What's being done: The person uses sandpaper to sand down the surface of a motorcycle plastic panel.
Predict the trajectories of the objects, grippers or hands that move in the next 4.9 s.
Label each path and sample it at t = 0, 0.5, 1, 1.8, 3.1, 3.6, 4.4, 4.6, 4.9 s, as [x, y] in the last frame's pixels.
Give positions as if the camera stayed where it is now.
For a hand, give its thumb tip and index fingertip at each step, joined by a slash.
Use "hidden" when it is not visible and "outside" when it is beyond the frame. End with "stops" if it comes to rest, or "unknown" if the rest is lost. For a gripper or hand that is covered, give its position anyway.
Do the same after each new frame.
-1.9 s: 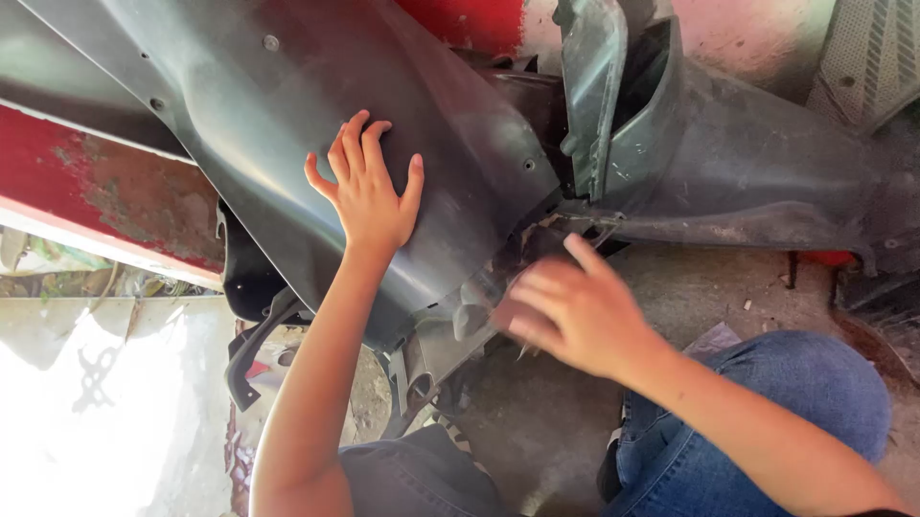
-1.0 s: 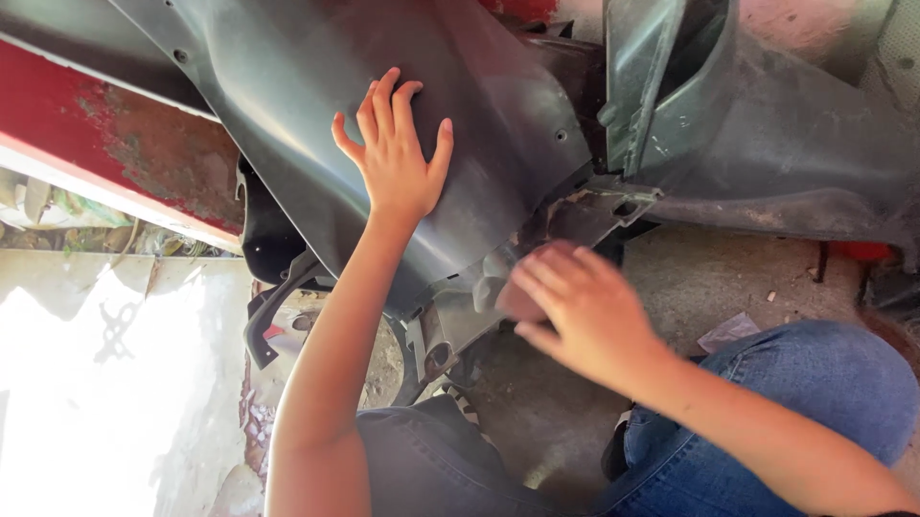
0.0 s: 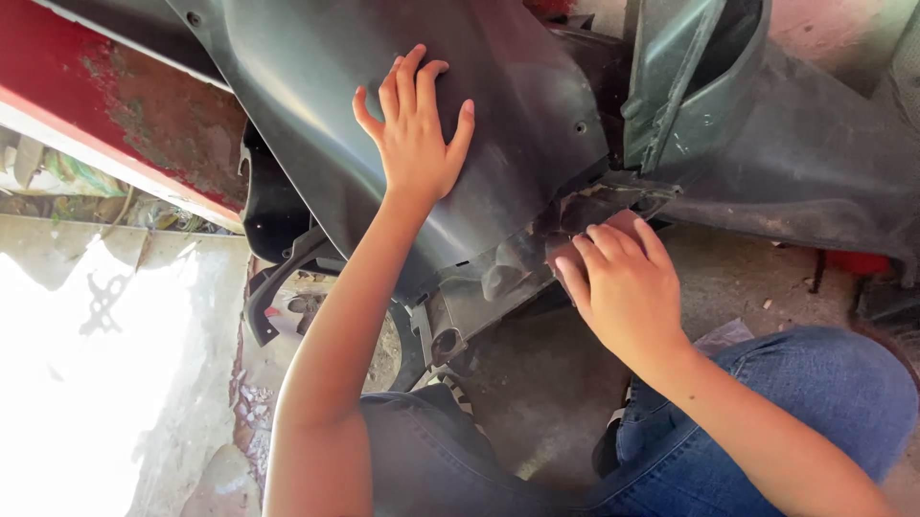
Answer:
reddish-brown sandpaper piece: [592, 247] [581, 254] [584, 252] [558, 248] [546, 270] [567, 265] [549, 273] [523, 293] [527, 292]
right hand: [547, 281]/[569, 252] [526, 289]/[560, 249] [545, 276]/[570, 243] [529, 251]/[542, 212] [508, 322]/[519, 279] [547, 294]/[557, 240] [504, 343]/[496, 291] [489, 370]/[488, 299] [485, 364]/[494, 294]

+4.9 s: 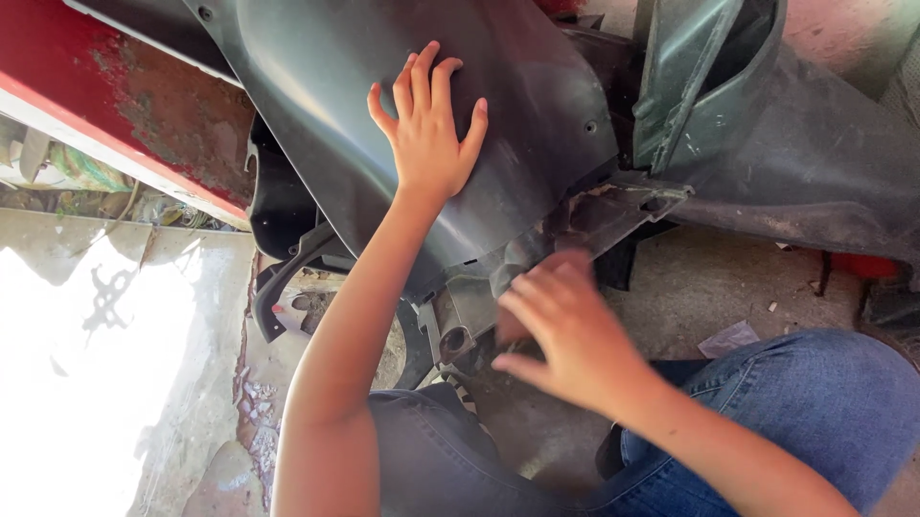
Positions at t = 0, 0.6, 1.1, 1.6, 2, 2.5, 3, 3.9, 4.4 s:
reddish-brown sandpaper piece: [540, 292] [524, 304] [530, 303] [527, 299] [634, 234] [667, 213] [661, 209] [622, 257] [600, 231]
right hand: [497, 363]/[507, 293] [478, 381]/[488, 324] [493, 358]/[506, 325] [487, 361]/[502, 331] [587, 268]/[597, 249] [603, 240]/[620, 235] [609, 239]/[628, 227] [604, 257]/[601, 243] [606, 219]/[606, 222]

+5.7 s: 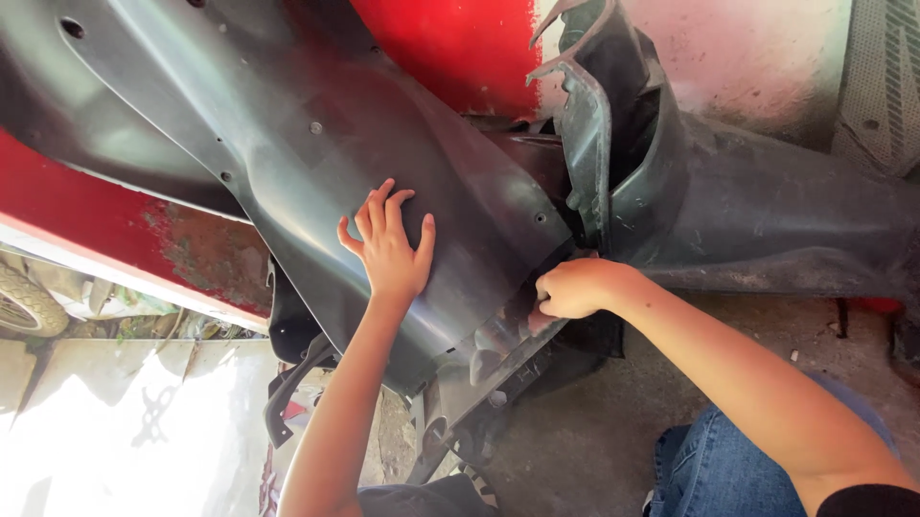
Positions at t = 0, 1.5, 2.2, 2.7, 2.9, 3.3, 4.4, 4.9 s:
reddish-brown sandpaper piece: [543, 313] [561, 323] [562, 333] [579, 320] [555, 347] [543, 368] [508, 297] [464, 288]
left hand: [429, 219]/[408, 195] [433, 221]/[412, 196] [431, 218]/[410, 195] [434, 221]/[412, 196] [432, 221]/[411, 196] [431, 222]/[411, 199] [403, 236]/[424, 225] [428, 276]/[402, 242]
right hand: [545, 305]/[552, 301] [561, 306]/[564, 302] [561, 318]/[570, 318] [567, 326]/[563, 313] [542, 373]/[539, 345] [544, 409]/[524, 341] [487, 265]/[484, 259] [472, 253]/[477, 244]

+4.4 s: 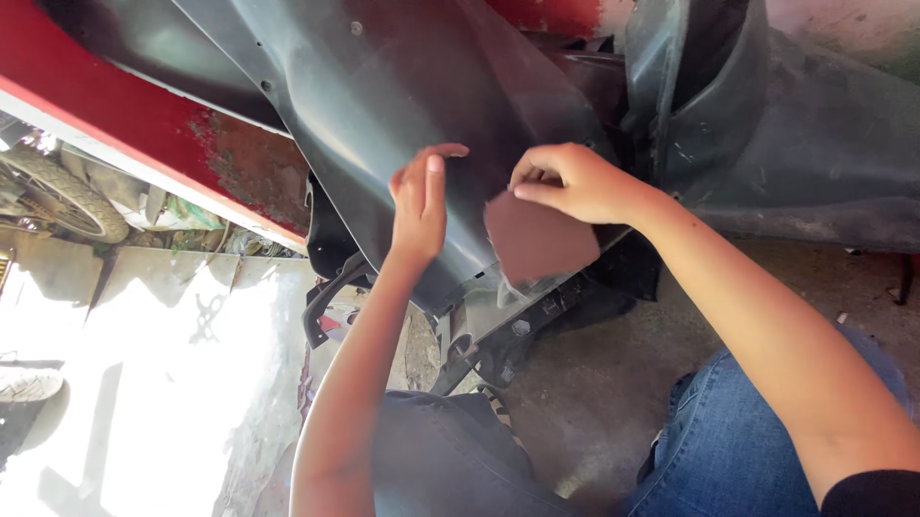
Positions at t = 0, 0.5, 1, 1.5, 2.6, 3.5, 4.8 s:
reddish-brown sandpaper piece: [539, 234] [494, 220] [508, 239] [465, 195] [440, 208] [436, 263] [367, 236]
left hand: [436, 157]/[459, 149] [458, 204]/[434, 166] [523, 281]/[539, 234] [464, 225]/[473, 183] [452, 239]/[444, 197] [433, 316]/[452, 284] [383, 253]/[370, 228]
right hand: [520, 198]/[518, 192] [506, 185]/[512, 177] [575, 239]/[580, 214] [552, 308]/[537, 280] [558, 287]/[540, 280] [565, 266]/[543, 262] [567, 280]/[539, 271]

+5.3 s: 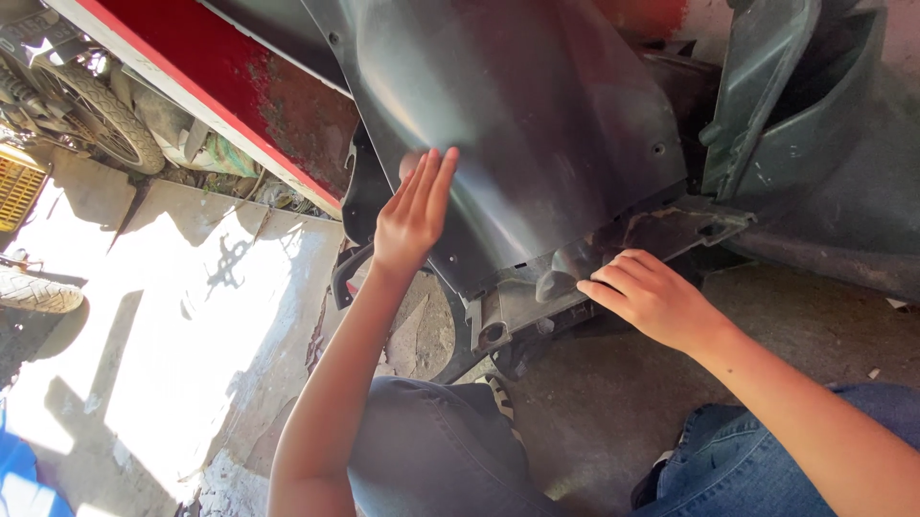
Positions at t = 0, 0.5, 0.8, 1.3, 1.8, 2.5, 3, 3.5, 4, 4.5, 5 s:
reddish-brown sandpaper piece: [413, 168] [511, 191] [479, 175] [489, 176] [500, 194] [527, 178] [538, 159] [547, 156] [557, 158] [540, 179] [586, 126]
left hand: [436, 178]/[446, 147] [530, 240]/[548, 210] [491, 214]/[504, 177] [505, 215]/[525, 174] [522, 231]/[534, 186] [437, 185]/[422, 147] [416, 178]/[389, 154] [413, 178]/[380, 162] [410, 179]/[373, 168] [406, 183]/[372, 173] [393, 177]/[401, 187]
right hand: [612, 299]/[583, 281] [607, 298]/[578, 278] [608, 301]/[577, 280] [573, 171]/[566, 123] [539, 165]/[534, 103] [540, 204]/[533, 153] [516, 182]/[534, 123] [525, 183]/[573, 109] [533, 177]/[590, 126] [515, 200]/[563, 132] [569, 148]/[603, 96]

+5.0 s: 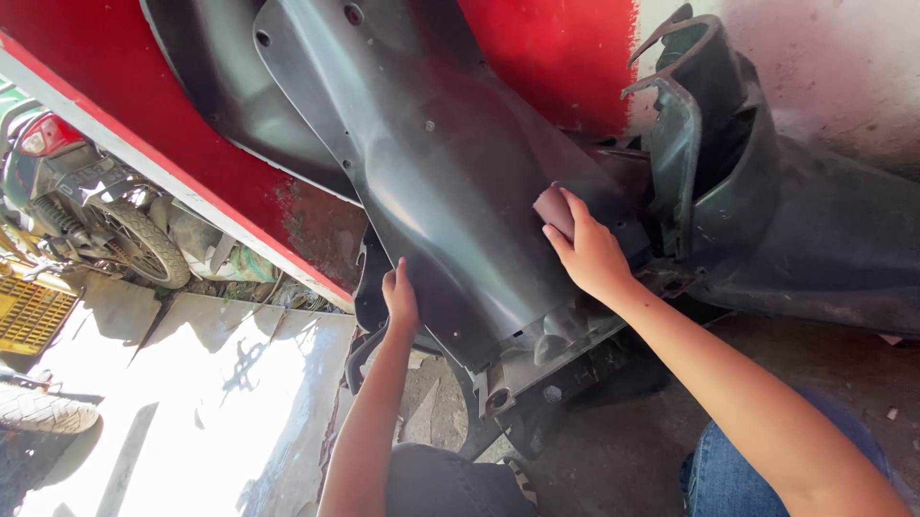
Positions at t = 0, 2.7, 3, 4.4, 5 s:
reddish-brown sandpaper piece: [556, 213] hidden [727, 57] [795, 161] [798, 177]
large dark grey plastic motorcycle panel: [474, 198] hidden [502, 304] [637, 278] [627, 294]
left hand: [401, 260]/[408, 268] [336, 221]/[348, 210] [358, 180]/[353, 171] [467, 347]/[464, 328] [499, 156]/[515, 147]

